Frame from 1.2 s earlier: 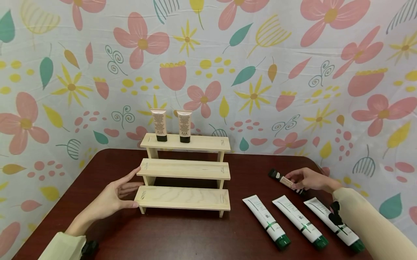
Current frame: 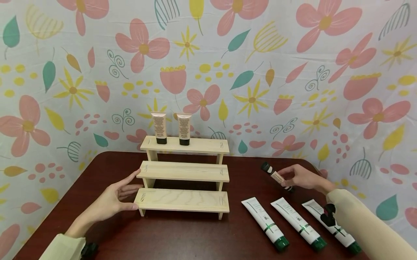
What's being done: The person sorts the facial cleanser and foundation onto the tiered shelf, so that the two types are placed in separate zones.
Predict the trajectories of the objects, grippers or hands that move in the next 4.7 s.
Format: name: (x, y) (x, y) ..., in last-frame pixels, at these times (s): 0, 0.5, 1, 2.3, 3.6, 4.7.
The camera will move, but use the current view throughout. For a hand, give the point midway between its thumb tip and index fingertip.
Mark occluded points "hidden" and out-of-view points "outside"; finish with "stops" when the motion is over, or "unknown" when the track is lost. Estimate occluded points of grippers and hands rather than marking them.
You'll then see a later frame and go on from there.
black and beige foundation tube: (277, 177) (271, 172) (262, 162) (237, 135) (210, 126) (207, 127)
right hand: (285, 179) (277, 175) (269, 165) (244, 139) (216, 130) (212, 131)

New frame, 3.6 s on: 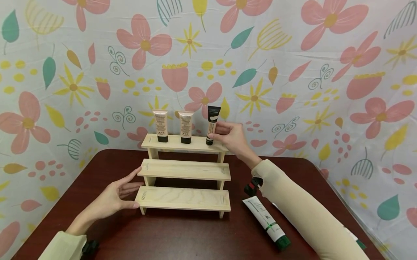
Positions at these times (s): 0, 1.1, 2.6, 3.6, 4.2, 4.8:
right hand: (218, 129) (214, 130) (242, 156) (275, 206) (276, 216) (274, 218)

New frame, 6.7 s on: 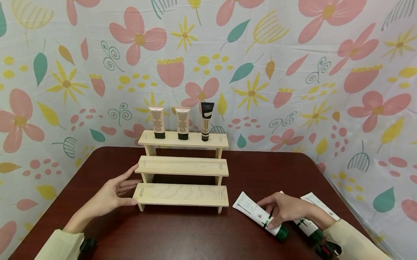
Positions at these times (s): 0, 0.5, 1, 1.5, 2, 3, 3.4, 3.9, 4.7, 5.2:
white cleanser tube with green cap: (261, 216) (261, 215) (260, 212) (259, 200) (255, 181) (226, 164) (211, 159) (193, 153) (170, 146) (160, 145)
right hand: (269, 215) (271, 218) (269, 214) (269, 201) (265, 185) (234, 169) (219, 164) (199, 159) (176, 153) (165, 150)

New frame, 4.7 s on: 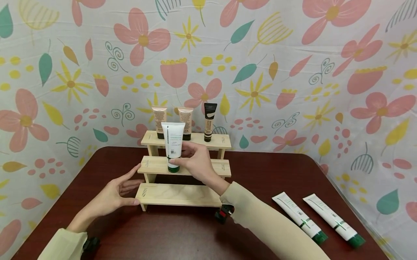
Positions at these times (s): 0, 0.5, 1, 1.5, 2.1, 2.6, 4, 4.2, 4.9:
white cleanser tube with green cap: (173, 147) (163, 145) (158, 146) stops
right hand: (179, 153) (168, 151) (164, 150) (164, 150) (165, 150) (169, 150) (236, 176) (245, 180) (281, 195)

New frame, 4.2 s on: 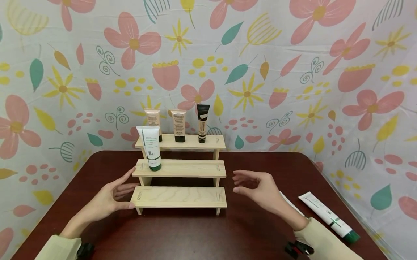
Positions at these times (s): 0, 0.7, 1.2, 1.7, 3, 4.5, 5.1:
white cleanser tube with green cap: (293, 207) (293, 207) (293, 207) (293, 207) (280, 212) (277, 213) (275, 211)
right hand: (240, 180) (276, 194) (291, 204) (298, 207) (286, 206) (289, 212) (287, 212)

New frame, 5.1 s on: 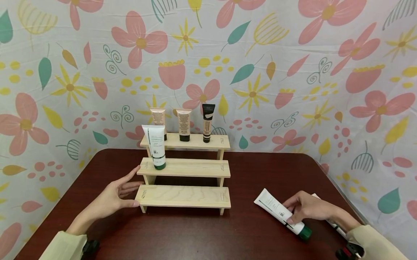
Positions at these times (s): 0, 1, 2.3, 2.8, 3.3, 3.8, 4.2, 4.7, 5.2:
white cleanser tube with green cap: (283, 214) (265, 199) (238, 179) (222, 168) (204, 156) (189, 148) (183, 147) stops
right hand: (292, 213) (275, 200) (245, 182) (230, 170) (211, 158) (196, 151) (190, 149) stops

